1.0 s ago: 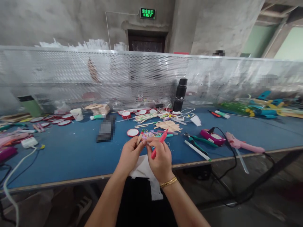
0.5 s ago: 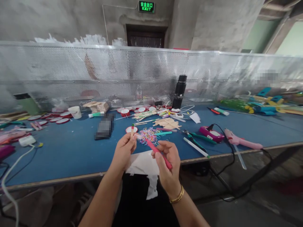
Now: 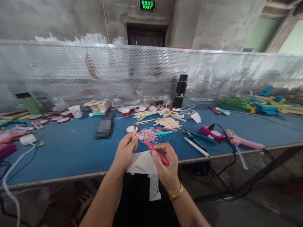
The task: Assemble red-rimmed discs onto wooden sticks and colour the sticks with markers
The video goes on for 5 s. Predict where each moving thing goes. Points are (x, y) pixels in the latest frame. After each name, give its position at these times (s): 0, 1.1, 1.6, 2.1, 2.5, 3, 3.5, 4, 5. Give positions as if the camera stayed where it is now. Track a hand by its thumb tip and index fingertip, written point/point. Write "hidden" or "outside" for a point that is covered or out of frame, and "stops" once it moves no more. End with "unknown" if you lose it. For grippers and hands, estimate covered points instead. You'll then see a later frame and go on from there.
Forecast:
pink marker: (155, 152) (190, 139) (195, 142) (194, 147) stops
turquoise marker: (164, 133) (164, 133) (164, 133) (164, 133) (165, 133) (166, 133) (168, 134) (156, 139) (165, 144)
wooden stick with coloured tip: (134, 132) (138, 131) (140, 131) (138, 133) (139, 132) (138, 131) (137, 131) (138, 134) (141, 137)
left hand: (140, 134)/(141, 137) (141, 132)/(143, 135) (143, 133)/(144, 137) (141, 133)/(142, 139) (142, 134)/(142, 140) (141, 133)/(142, 139) (140, 134)/(142, 139) (146, 139)/(143, 144) (146, 139)/(144, 149)
right hand: (155, 150)/(154, 150) (182, 145)/(176, 138) (189, 146)/(186, 146) (167, 131)/(164, 132) (170, 132)/(167, 134) (172, 132)/(168, 133) (174, 132)/(172, 133) (164, 140)/(162, 139) (160, 141)/(153, 143)

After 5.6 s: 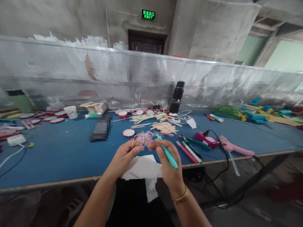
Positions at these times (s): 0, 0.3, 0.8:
turquoise marker: (167, 153) (157, 154) (179, 147)
wooden stick with coloured tip: (136, 146) (136, 145) (142, 136)
left hand: (142, 144)/(141, 150) (145, 150)/(142, 153) (143, 141)/(145, 145)
right hand: (160, 147)/(157, 140) (145, 153)/(148, 147) (175, 145)/(171, 142)

